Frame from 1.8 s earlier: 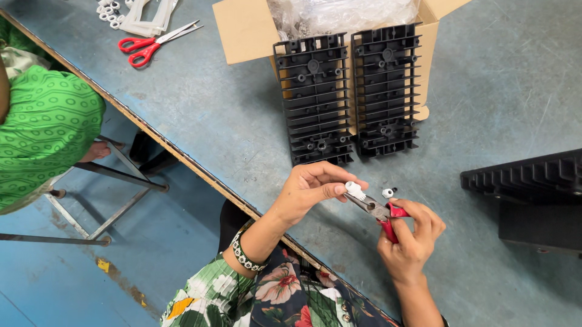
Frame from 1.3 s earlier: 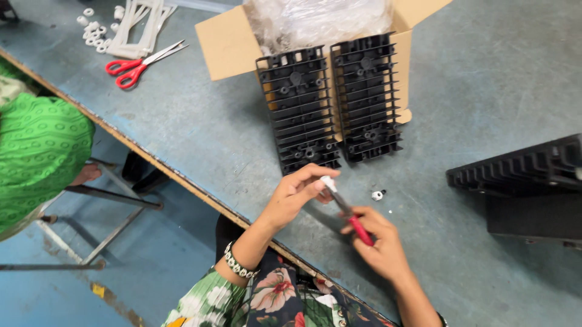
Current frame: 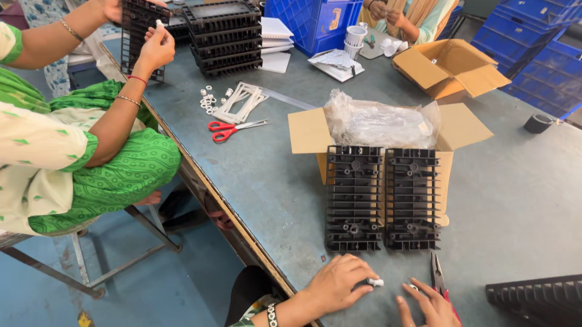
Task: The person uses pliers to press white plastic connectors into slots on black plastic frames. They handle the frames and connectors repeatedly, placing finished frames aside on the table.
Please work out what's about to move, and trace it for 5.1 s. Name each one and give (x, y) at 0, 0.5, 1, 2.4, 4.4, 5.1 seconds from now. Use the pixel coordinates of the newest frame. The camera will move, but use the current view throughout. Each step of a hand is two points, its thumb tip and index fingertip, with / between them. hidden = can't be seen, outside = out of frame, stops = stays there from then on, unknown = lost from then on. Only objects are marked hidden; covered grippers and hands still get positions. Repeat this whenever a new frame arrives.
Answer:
black ribbed plastic frame: (355, 197) (355, 197) (356, 194) (169, 226) hidden (236, 106)
left hand: (371, 291)/(375, 279) (331, 179)/(327, 172) (354, 197)/(340, 185) (179, 163)/(152, 178) unknown
right hand: (400, 297)/(407, 288) (379, 304)/(384, 288) (376, 298)/(380, 284) (378, 303)/(381, 292) (392, 237)/(409, 221) (388, 237)/(405, 227)

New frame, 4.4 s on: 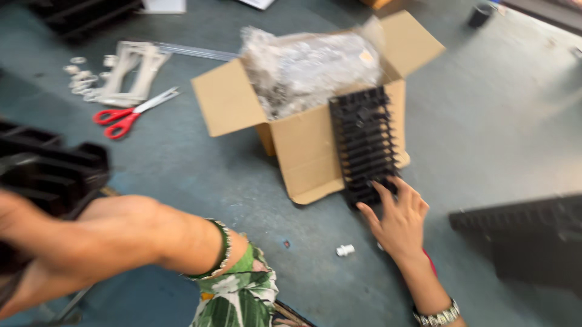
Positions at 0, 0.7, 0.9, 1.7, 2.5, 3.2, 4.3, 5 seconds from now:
black ribbed plastic frame: hidden outside outside (133, 23) (200, 27) (270, 31) (263, 35) (232, 16)
right hand: (360, 205)/(376, 183) (356, 205)/(373, 188) (356, 204)/(374, 188) (364, 206)/(378, 192) (359, 209)/(373, 195) stops

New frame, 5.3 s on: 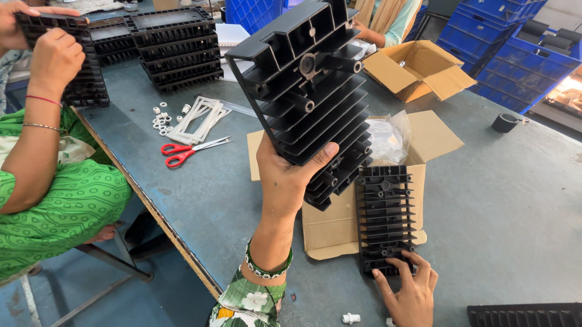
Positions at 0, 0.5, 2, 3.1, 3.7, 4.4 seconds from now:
black ribbed plastic frame: (307, 102) (312, 105) (153, 165) (339, 192) (321, 195) (325, 199)
left hand: (334, 145)/(312, 123) (335, 146)/(315, 120) (242, 131)/(239, 138) (343, 196)/(334, 166) (326, 202)/(292, 169) (326, 222)/(310, 202)

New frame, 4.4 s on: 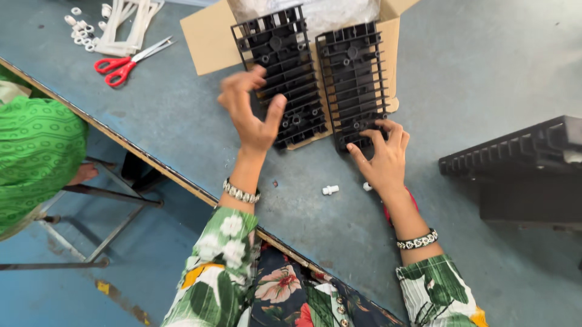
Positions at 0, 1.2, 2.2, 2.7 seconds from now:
white plastic connector: (330, 190) (358, 205) (359, 205) (358, 196)
left hand: (287, 102)/(265, 84) (350, 211)/(352, 197) (351, 212)/(354, 197) (355, 203)/(359, 190)
right hand: (350, 146)/(364, 135) (366, 207)/(360, 197) (364, 210)/(364, 201) (359, 207)/(366, 201)

